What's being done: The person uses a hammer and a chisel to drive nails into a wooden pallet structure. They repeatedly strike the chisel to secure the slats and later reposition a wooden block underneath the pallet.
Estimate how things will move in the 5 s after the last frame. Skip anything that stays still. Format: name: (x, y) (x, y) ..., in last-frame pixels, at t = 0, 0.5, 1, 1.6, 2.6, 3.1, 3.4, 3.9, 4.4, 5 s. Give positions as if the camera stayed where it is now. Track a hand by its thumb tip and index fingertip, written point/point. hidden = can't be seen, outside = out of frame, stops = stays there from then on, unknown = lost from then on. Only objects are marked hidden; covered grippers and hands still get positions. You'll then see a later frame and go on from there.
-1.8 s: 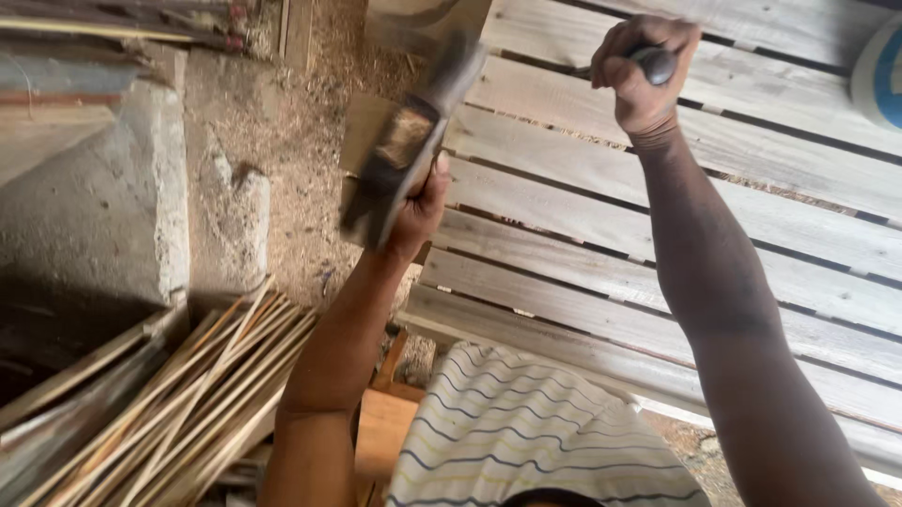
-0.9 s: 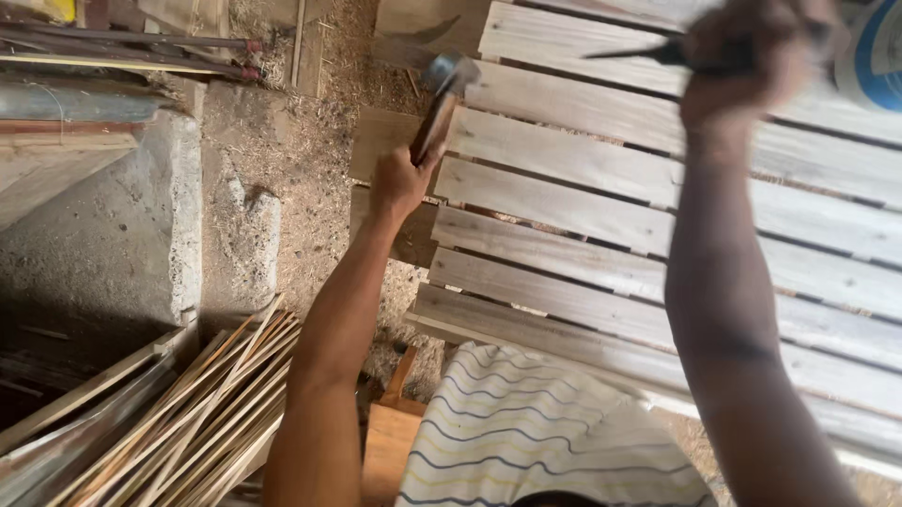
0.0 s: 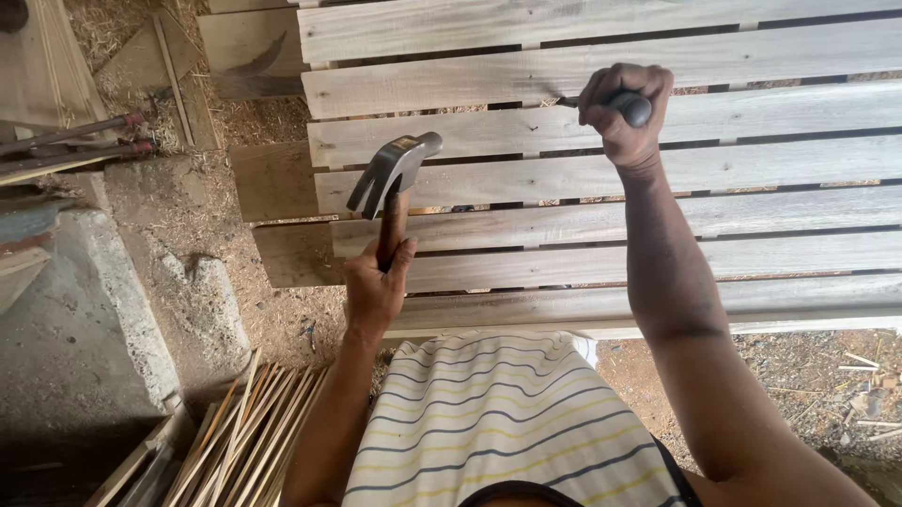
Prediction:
claw hammer with wooden handle: (395, 208) (484, 216) (496, 162) (529, 197) (361, 299) (364, 304) (341, 308) (252, 240) (273, 278) (293, 202)
chisel with teal and black handle: (603, 104) (624, 95) (626, 84) (685, 115) (398, 115) (366, 129) (365, 129) (349, 125) (349, 120) (352, 109)
left hand: (410, 245)/(407, 263) (503, 225)/(487, 212) (505, 191)/(489, 198) (525, 218)/(504, 222) (353, 332)/(339, 331) (358, 335)/(345, 337) (342, 339)/(338, 340) (250, 273)/(265, 261) (284, 235)/(291, 237) (302, 233)/(309, 235)
right hand: (593, 102)/(606, 114) (617, 93)/(622, 103) (618, 78)/(618, 87) (725, 109)/(716, 97) (402, 79)/(410, 101) (350, 112)/(370, 122) (345, 135)/(376, 134) (331, 148)/(363, 139) (319, 139)/(352, 132) (340, 129)/(351, 125)

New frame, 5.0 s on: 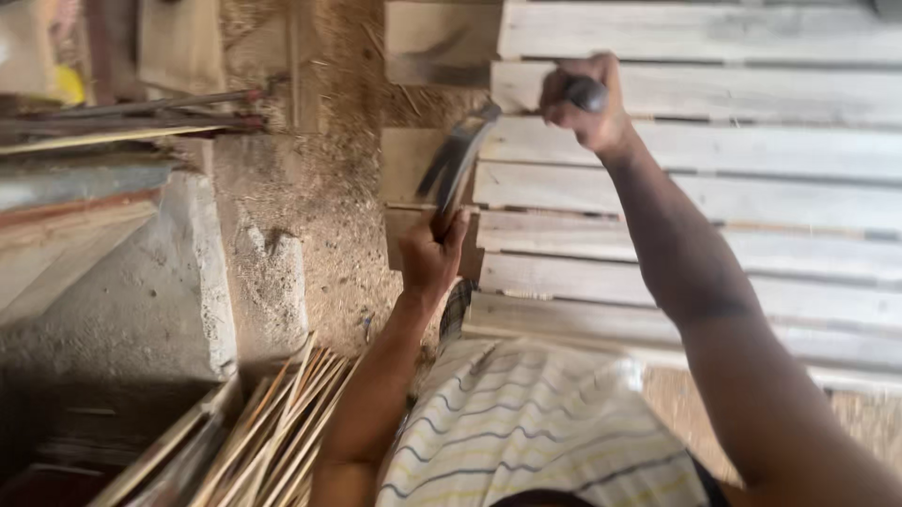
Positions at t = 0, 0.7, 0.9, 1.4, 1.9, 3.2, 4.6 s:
claw hammer with wooden handle: (454, 183) (455, 198) (455, 200) (452, 207) (456, 263) (469, 217) (643, 252)
chisel with teal and black handle: (567, 99) (595, 168) (589, 174) (559, 173) (564, 172) (567, 170) (839, 281)
left hand: (461, 214)/(457, 218) (456, 224)/(442, 241) (459, 224)/(445, 243) (459, 235)/(447, 257) (473, 280)/(466, 268) (476, 250)/(454, 264) (635, 279)/(618, 260)
right hand: (551, 116)/(556, 115) (606, 152)/(607, 167) (601, 154)/(599, 167) (542, 175)/(553, 185) (549, 185)/(564, 186) (575, 168)/(567, 169) outside

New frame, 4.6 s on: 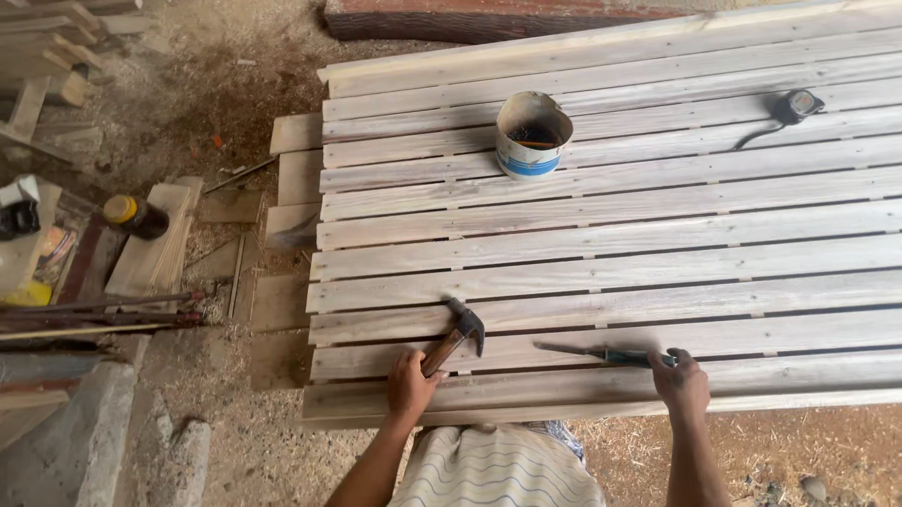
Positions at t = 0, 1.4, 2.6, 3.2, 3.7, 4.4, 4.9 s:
claw hammer with wooden handle: (445, 348) (524, 312) (615, 315) (836, 291) outside outside outside
chisel with teal and black handle: (606, 353) (597, 360) (595, 359) (831, 334) outside outside outside
left hand: (446, 373)/(426, 356) (537, 332)/(522, 329) (634, 350)/(603, 332) (861, 327)/(824, 307) outside outside outside
right hand: (646, 345)/(670, 347) (812, 491)/(830, 479) outside outside outside outside outside

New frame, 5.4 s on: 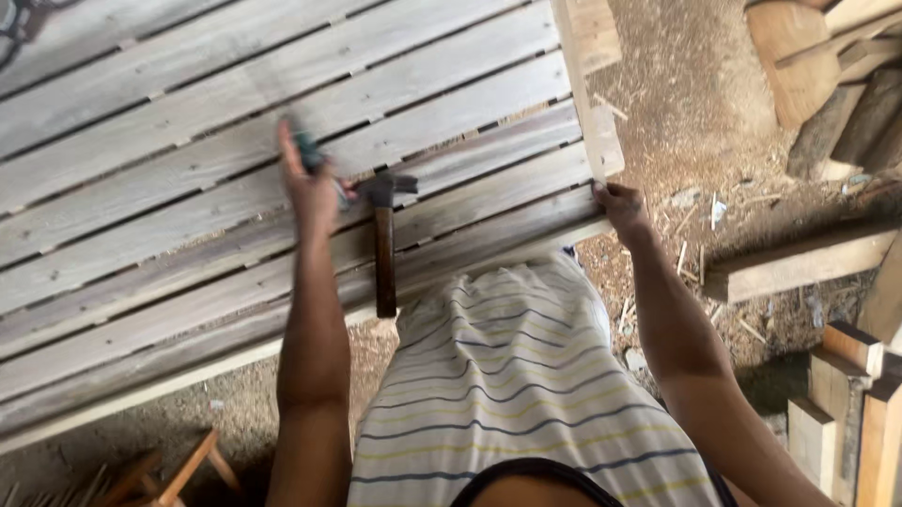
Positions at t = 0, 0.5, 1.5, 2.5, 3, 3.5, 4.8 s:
claw hammer with wooden handle: (385, 246) (385, 246) (385, 246) (385, 246) (385, 246) (385, 246) (533, 230)
chisel with teal and black handle: (296, 134) (474, 217) (427, 192) (305, 249) stops
left hand: (334, 145)/(289, 117) (459, 241)/(466, 211) (422, 222)/(409, 195) (269, 254)/(227, 255) (98, 351)/outside (193, 306)/(182, 290) (550, 221)/(535, 229)
right hand: (584, 173)/(584, 176) (584, 200)/(575, 192) (555, 176)/(564, 179) (533, 159)/(539, 161) unknown

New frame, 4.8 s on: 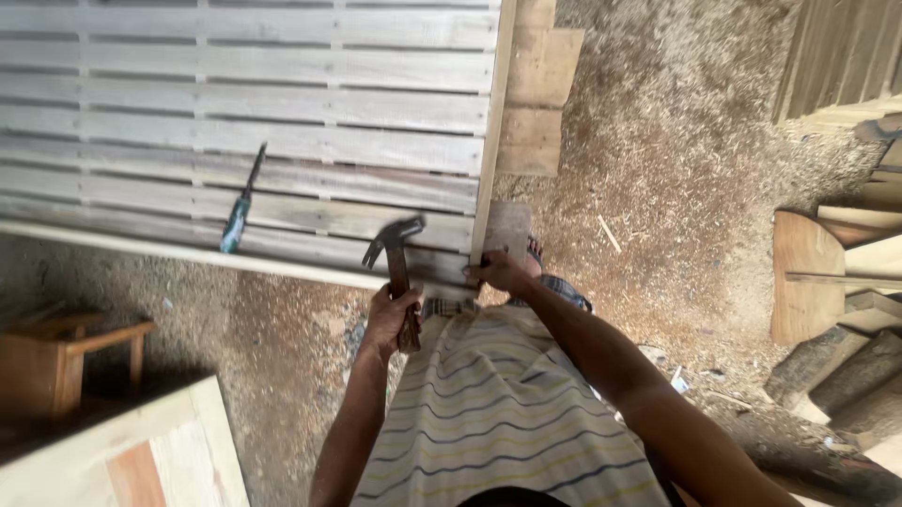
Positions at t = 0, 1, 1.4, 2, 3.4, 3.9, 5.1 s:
claw hammer with wooden handle: (399, 279) (524, 243) (514, 231) (523, 241) (542, 220) (552, 55) (558, 17)
left hand: (422, 281)/(415, 284) (551, 283)/(537, 282) (549, 253)/(544, 257) (490, 289)/(524, 271) (559, 233)/(569, 232) (558, 203)/(552, 205) (561, 26)/(595, 49)
right hand: (447, 267)/(454, 269) (507, 205)/(509, 214) (474, 211)/(477, 211) (480, 230)/(486, 231) (488, 206)/(494, 210) (508, 39)/(512, 38) (517, 45)/(520, 42)

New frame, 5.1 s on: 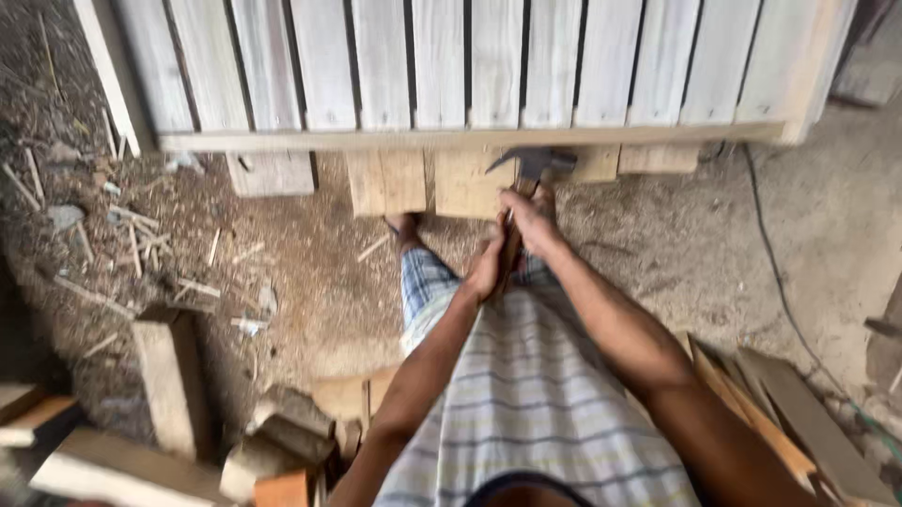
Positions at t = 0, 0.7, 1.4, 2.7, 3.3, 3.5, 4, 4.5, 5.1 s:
claw hammer with wooden handle: (519, 211) (393, 211) (317, 178) (347, 332) (327, 259) (336, 229) (365, 227) (326, 313) (330, 289)
long narrow wooden strip: (472, 138) (472, 138) (463, 133) (487, 243) (882, 211) outside (579, 178) (486, 223) (486, 217)
left hand: (515, 213)/(505, 242) (395, 215)/(385, 211) (333, 160)/(333, 158) (367, 317)/(368, 317) (366, 253)/(368, 266) (378, 233)/(382, 239) (396, 237)/(399, 263) (354, 304)/(351, 316) (357, 283)/(348, 292)
right hand: (490, 168)/(493, 171) (454, 171)/(445, 160) (432, 108)/(437, 106) (455, 244)/(449, 239) (740, 218)/(728, 178) outside (606, 291)/(606, 248) (510, 252)/(537, 250) (490, 241)/(525, 254)

